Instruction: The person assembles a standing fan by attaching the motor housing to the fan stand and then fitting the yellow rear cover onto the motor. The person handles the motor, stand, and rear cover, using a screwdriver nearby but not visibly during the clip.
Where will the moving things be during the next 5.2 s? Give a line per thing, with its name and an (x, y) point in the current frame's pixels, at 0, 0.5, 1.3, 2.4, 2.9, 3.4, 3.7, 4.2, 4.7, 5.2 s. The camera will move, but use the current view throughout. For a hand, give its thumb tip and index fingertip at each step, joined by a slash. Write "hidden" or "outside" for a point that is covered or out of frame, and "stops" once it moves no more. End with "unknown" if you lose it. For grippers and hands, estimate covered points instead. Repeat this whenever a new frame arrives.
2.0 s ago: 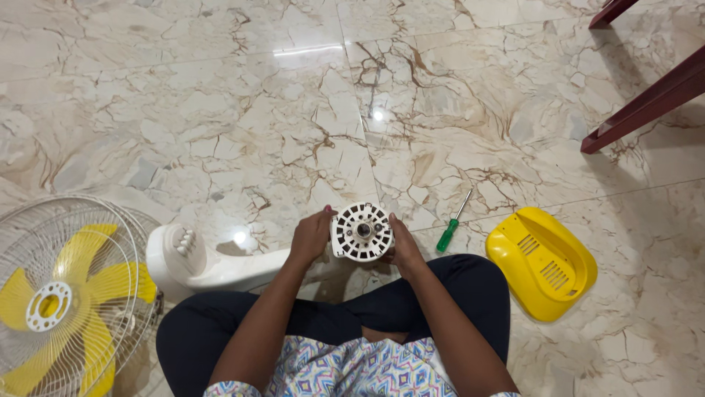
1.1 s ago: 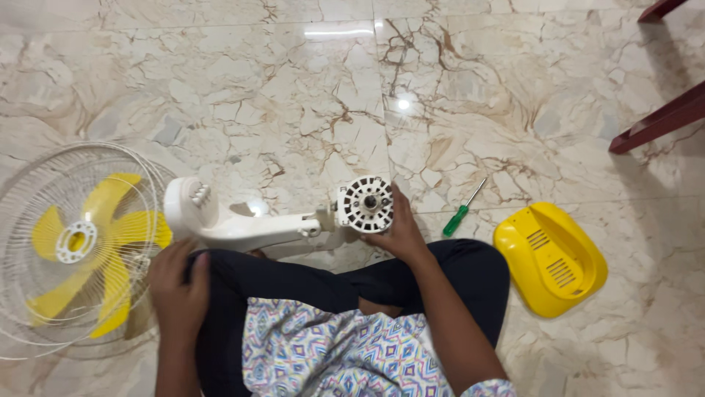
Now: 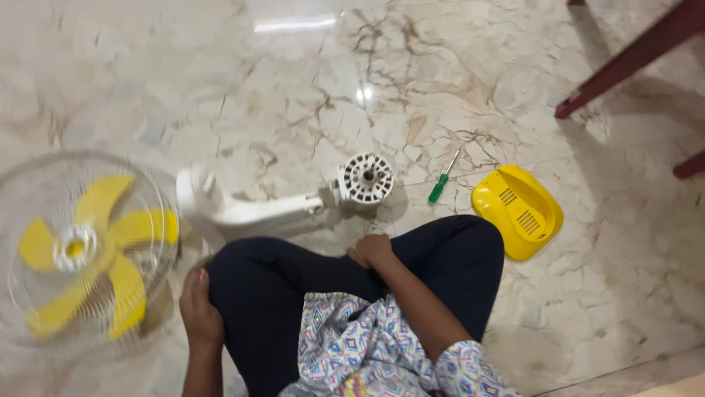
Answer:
white fan stand with motor: (286, 208) (286, 208) (286, 208) (286, 208) (304, 206) (322, 161) (344, 148) (367, 139) (392, 147) (419, 154)
left hand: (201, 274)/(214, 261) (201, 289)/(193, 274) (103, 299)/(109, 297) (207, 205)/(184, 206) (226, 187)/(202, 196) (262, 174)/(228, 179) (322, 207)/(275, 208) (367, 246)/(340, 221) (379, 264)/(378, 244) (389, 162)/(366, 152)
right hand: (349, 252)/(364, 255) (360, 259)/(369, 259) (375, 259)/(378, 250) (361, 230)/(375, 198) (379, 209)/(387, 184) (397, 152)/(400, 124) (406, 118)/(404, 95) (383, 152)/(398, 145) (370, 235)/(373, 209) (383, 240)/(384, 212)

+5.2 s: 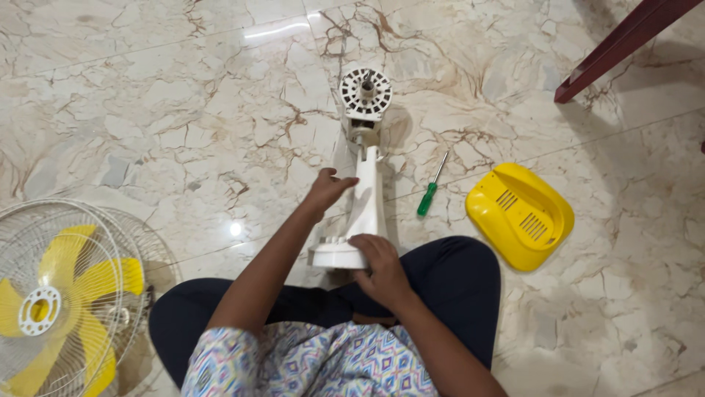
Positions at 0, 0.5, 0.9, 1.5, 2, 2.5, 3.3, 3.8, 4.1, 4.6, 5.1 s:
white fan stand with motor: (368, 179) (363, 175) (333, 189) (281, 179) (278, 158) (276, 160) (272, 156) (275, 161) (282, 162) (277, 167) (271, 174)
yellow plastic fan cover: (520, 215) (520, 215) (520, 215) (520, 215) (520, 215) (520, 215) (520, 215) (520, 215) (520, 215) (531, 220) (527, 192)
left hand: (358, 179)/(335, 170) (370, 176)/(354, 165) (334, 177)/(316, 173) (279, 164)/(255, 173) (362, 240)/(324, 198) (343, 238)/(334, 186) (326, 239)/(323, 182) (325, 239)/(321, 183) (326, 241)/(325, 180) (328, 246)/(316, 195) (328, 244)/(310, 201)
right hand: (358, 271)/(353, 241) (356, 271)/(350, 247) (361, 272)/(347, 250) (355, 212)/(337, 192) (348, 193)/(342, 163) (348, 191)/(342, 167) (457, 188)/(467, 174) (547, 252)/(575, 265) (543, 249)/(568, 269) (493, 242)/(525, 220) (490, 219)/(525, 202)

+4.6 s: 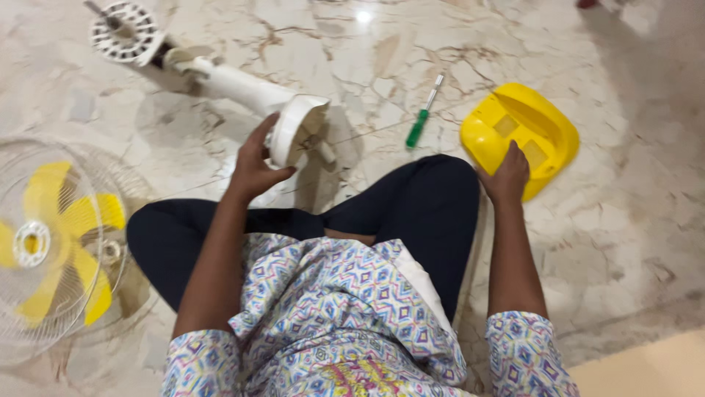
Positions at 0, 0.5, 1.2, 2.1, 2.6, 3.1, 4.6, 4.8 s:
white fan stand with motor: (226, 83) (221, 92) (219, 92) (230, 101) (221, 98) (211, 95) (220, 104) (227, 102)
yellow plastic fan cover: (520, 140) (519, 108) (390, 63) (391, 77) (389, 81) (386, 79) (369, 98) (369, 98)
left hand: (292, 171)/(275, 115) (292, 169)/(266, 122) (277, 144)/(256, 140) (312, 188)/(313, 173) (312, 170)/(310, 158) (301, 147)/(305, 121) (146, 35)/(90, 16) (146, 46)/(126, 37)
right hand: (478, 166)/(514, 141) (475, 140)/(514, 120) (357, 108)/(394, 81) (362, 111)/(394, 88) (364, 112)/(392, 91) (362, 110)/(390, 88) (291, 165)/(311, 146) (294, 157)/(301, 150)

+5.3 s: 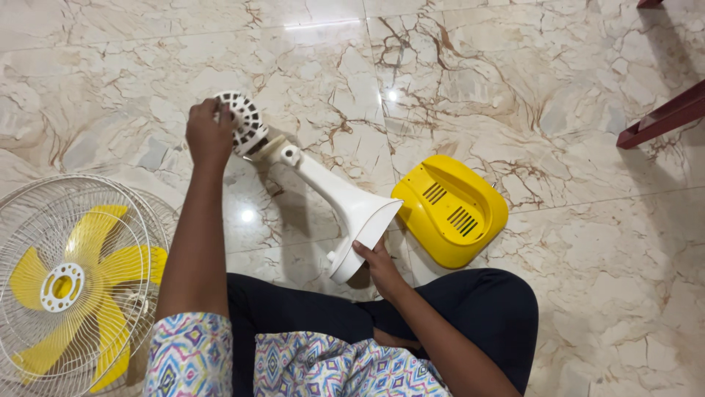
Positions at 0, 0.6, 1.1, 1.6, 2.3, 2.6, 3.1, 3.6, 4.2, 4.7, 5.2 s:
white fan stand with motor: (311, 173) (286, 186) (285, 188) (268, 192) (275, 196) (274, 201) (278, 206) stops
left hand: (229, 110)/(218, 106) (174, 190)/(183, 193) (178, 190)/(178, 202) (336, 234)/(286, 185) (355, 237)/(334, 185) (356, 241)/(337, 188) (360, 249)/(339, 197) stops
right hand: (355, 242)/(359, 225) (352, 235)/(352, 221) (353, 234)/(354, 218) (340, 243)/(347, 232) (353, 242)/(361, 229) (352, 242)/(354, 231) (389, 195)/(390, 182) (383, 199)/(396, 187) (359, 236)/(356, 224) (398, 226)/(415, 189) (406, 229)/(420, 200)

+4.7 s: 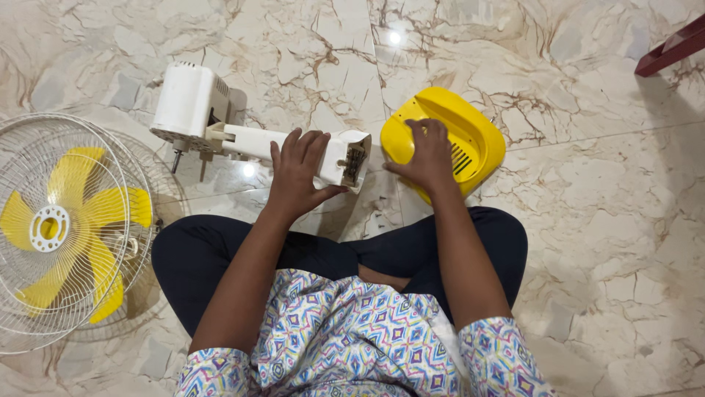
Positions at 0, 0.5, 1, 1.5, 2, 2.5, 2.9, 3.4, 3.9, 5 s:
white fan stand with motor: (253, 142) (254, 143) (258, 142) (258, 140) (255, 139) (256, 140) (249, 135) (233, 128) (190, 123) (164, 115)
yellow plastic fan cover: (444, 144) (444, 147) (432, 127) (387, 147) (375, 153) (429, 144) (489, 167) (456, 174) (343, 171) (292, 155)
left hand: (346, 192)/(325, 137) (346, 193)/(326, 137) (350, 185)/(326, 130) (345, 180)/(326, 127) (336, 187)/(326, 127) (336, 188)/(326, 127) (340, 182)/(322, 122) (320, 170)/(300, 103) (277, 167)/(246, 96) (244, 164)/(225, 97)
right hand: (390, 167)/(409, 126) (400, 172)/(416, 139) (399, 188)/(432, 155) (369, 210)/(386, 174) (362, 217)/(377, 176) (419, 199)/(445, 144) (484, 170)/(523, 103) (537, 144)/(536, 134) (383, 94)/(372, 92) (327, 75)/(321, 64)

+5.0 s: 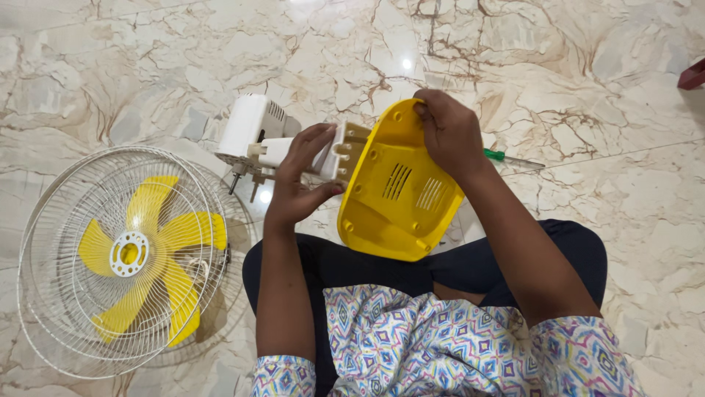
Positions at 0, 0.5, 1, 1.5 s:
yellow plastic fan cover: (402, 182) (390, 188) (392, 194) (396, 193)
left hand: (349, 194)/(334, 133) (352, 195)/(350, 139) (361, 210)/(357, 140) (357, 202)/(357, 139)
right hand: (422, 108)/(419, 98) (421, 121)/(409, 109) (416, 121)/(408, 115) (417, 121)/(408, 115)

